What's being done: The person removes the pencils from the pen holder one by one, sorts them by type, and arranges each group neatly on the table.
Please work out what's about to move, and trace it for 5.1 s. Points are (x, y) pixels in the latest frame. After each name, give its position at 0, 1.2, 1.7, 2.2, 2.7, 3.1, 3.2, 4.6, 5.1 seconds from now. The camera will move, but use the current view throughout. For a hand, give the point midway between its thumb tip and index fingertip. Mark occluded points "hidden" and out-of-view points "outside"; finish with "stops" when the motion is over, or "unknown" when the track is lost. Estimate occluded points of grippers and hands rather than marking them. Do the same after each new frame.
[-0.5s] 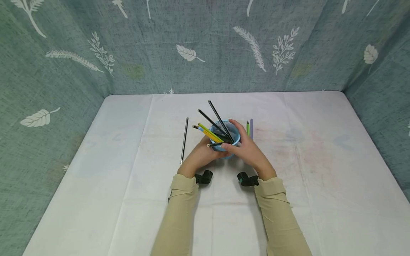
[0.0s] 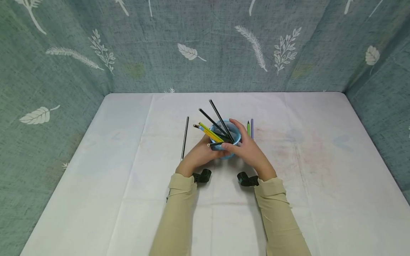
black pencil: (209, 134) (209, 134) (209, 134) (210, 134) (209, 133) (204, 126) (203, 125) (173, 117) (176, 121)
left hand: (220, 140) (205, 135) (202, 135) (205, 132) (204, 131) (197, 126) (196, 125) (168, 111) (171, 113)

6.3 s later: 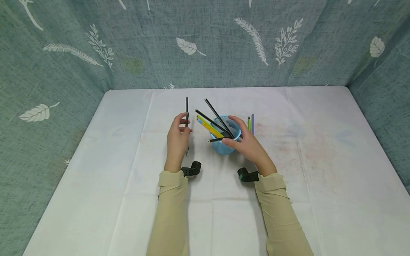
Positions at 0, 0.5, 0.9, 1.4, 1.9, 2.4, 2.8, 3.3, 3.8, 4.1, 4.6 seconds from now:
black pencil: (187, 126) (192, 130) (191, 134) (190, 136) stops
left hand: (180, 121) (188, 128) (187, 129) (187, 132) (189, 132) (190, 133) (191, 131) (192, 126) (199, 127) (202, 129) (206, 129)

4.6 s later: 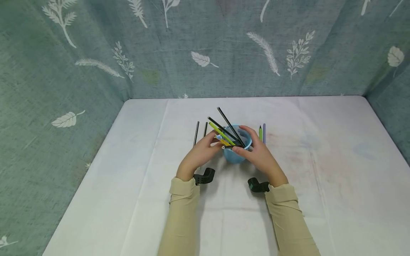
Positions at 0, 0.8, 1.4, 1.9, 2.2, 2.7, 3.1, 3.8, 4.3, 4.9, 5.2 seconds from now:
yellow pencil with blue end: (225, 141) (225, 141) (225, 141) (225, 141) (226, 139) (226, 143) (227, 145) (232, 143) (241, 132) (252, 128) (258, 127)
left hand: (218, 136) (221, 135) (224, 136) (226, 136) stops

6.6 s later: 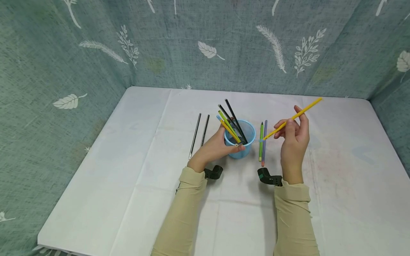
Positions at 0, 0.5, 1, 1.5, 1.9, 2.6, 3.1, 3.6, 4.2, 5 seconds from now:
yellow pencil with blue end: (292, 119) (286, 123) (277, 130) (272, 137) (271, 140) (269, 142) stops
right hand: (283, 112) (280, 115) (270, 123) (265, 131) (264, 134) (263, 137) (263, 132) (258, 127) (245, 125) (234, 129)

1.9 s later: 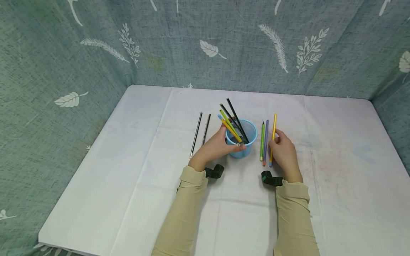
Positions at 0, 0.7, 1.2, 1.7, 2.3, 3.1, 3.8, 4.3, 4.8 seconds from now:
black pencil: (242, 144) (242, 144) (242, 144) (242, 144) (242, 144) (242, 144) (234, 139) (231, 135) (229, 133)
left hand: (232, 131) (232, 131) (233, 131) (232, 131) (232, 130) (232, 134) (221, 143) (225, 137) (224, 133)
right hand: (265, 134) (264, 137) (264, 132) (259, 126) (247, 124) (236, 129) stops

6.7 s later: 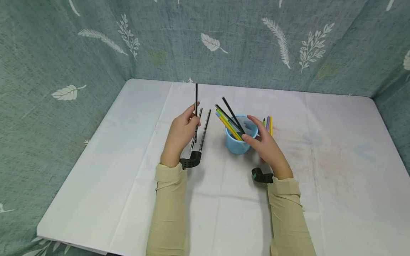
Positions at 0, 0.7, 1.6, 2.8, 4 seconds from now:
black pencil: (196, 114) (197, 124) (200, 129) stops
left hand: (191, 109) (190, 122) (192, 125) (192, 127) (197, 122)

